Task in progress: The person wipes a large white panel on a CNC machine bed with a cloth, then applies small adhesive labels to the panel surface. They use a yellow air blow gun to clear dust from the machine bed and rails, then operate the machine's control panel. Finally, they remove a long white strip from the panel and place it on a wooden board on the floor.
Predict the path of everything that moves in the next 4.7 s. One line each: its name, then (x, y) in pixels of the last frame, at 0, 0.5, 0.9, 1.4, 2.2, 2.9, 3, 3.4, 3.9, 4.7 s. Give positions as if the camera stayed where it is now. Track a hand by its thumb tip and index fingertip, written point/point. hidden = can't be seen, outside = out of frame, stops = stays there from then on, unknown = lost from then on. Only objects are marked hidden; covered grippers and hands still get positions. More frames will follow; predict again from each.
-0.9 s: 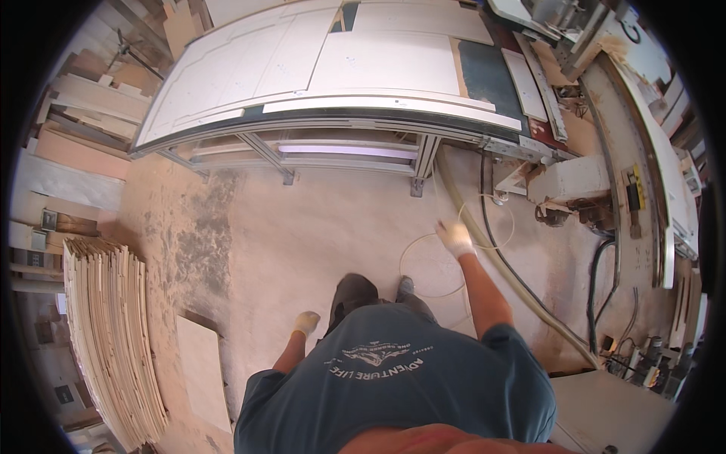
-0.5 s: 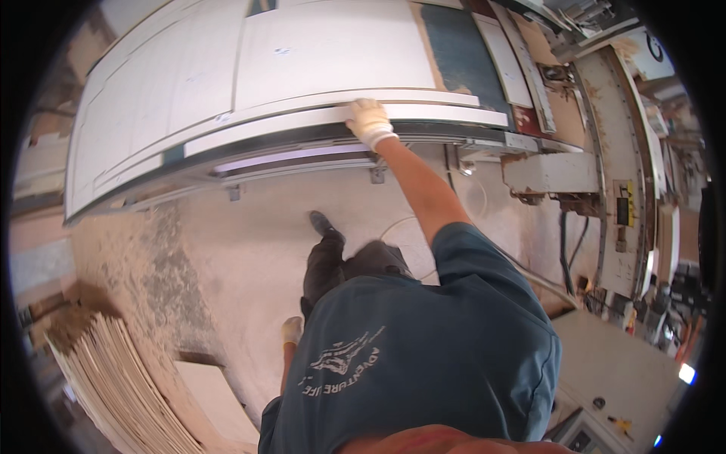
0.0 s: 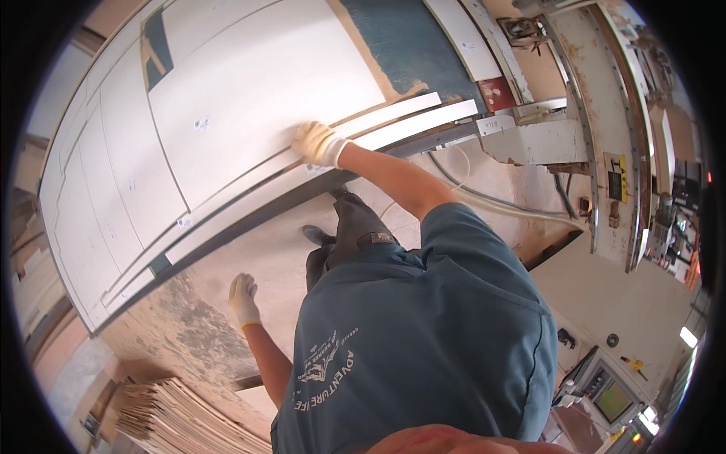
long white strip with label: (227, 192) (215, 203) (210, 216) (231, 186) (251, 194) (156, 271) (152, 276) (123, 352) (242, 416) (266, 417)
shorter white strip with label: (312, 169) (312, 169) (312, 169) (312, 169) (312, 169) (312, 169) (312, 169) (312, 169) (312, 169) (256, 187)
left hand: (241, 279)/(243, 274) (215, 198)/(233, 192) (179, 214)/(195, 206) (167, 216)/(182, 214) (166, 237)/(175, 213) (190, 212)/(193, 211) (185, 218)/(191, 215) (113, 362)/(120, 354) outside outside
right hand: (304, 153)/(301, 146) (287, 167)/(283, 160) (565, 97)/(559, 84) (524, 88)/(512, 66) (562, 117)/(536, 66) (536, 107)/(521, 84) (517, 111)/(504, 94) (341, 156)/(330, 141) (312, 165)/(312, 146) (314, 149)/(317, 143)

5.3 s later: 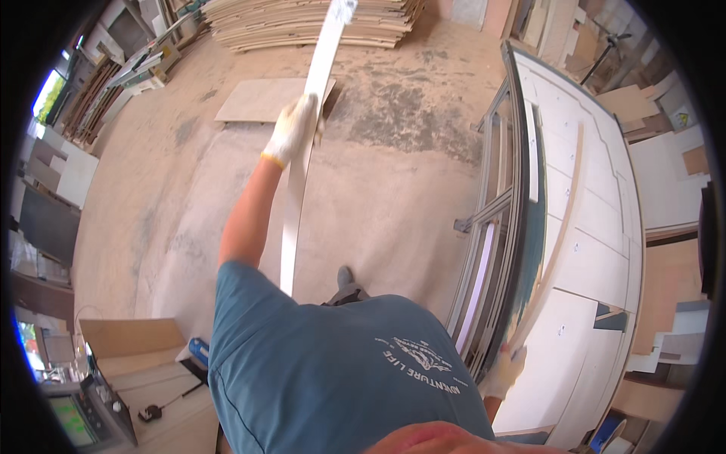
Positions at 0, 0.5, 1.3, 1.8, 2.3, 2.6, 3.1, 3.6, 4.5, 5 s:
long white strip with label: (315, 82) (301, 121) (251, 148) (222, 157) (246, 113) (279, 39) (280, 37) (289, 84) (315, 106) (306, 111)
shorter white strip with label: (560, 244) (295, 94) (393, 128) (333, 114) (324, 54) (309, 18) (301, 33) (303, 78) (300, 95) (299, 97)
left hand: (314, 94)/(320, 112) (281, 139)/(290, 161) (260, 166)/(258, 170) (231, 165)/(230, 170) (205, 74)/(204, 77) (259, 19)/(262, 22) (289, 37)/(298, 37) (297, 79)/(306, 84) (324, 102)/(331, 103) (315, 108)/(320, 112)
right hand: (502, 341)/(516, 336) (334, 180)/(356, 173) (401, 171)/(409, 173) (347, 127)/(354, 126) (339, 74)/(346, 72) (336, 43)/(342, 38) (344, 49)/(345, 40) (345, 79)/(351, 75) (322, 94)/(324, 92) (364, 112)/(368, 109)

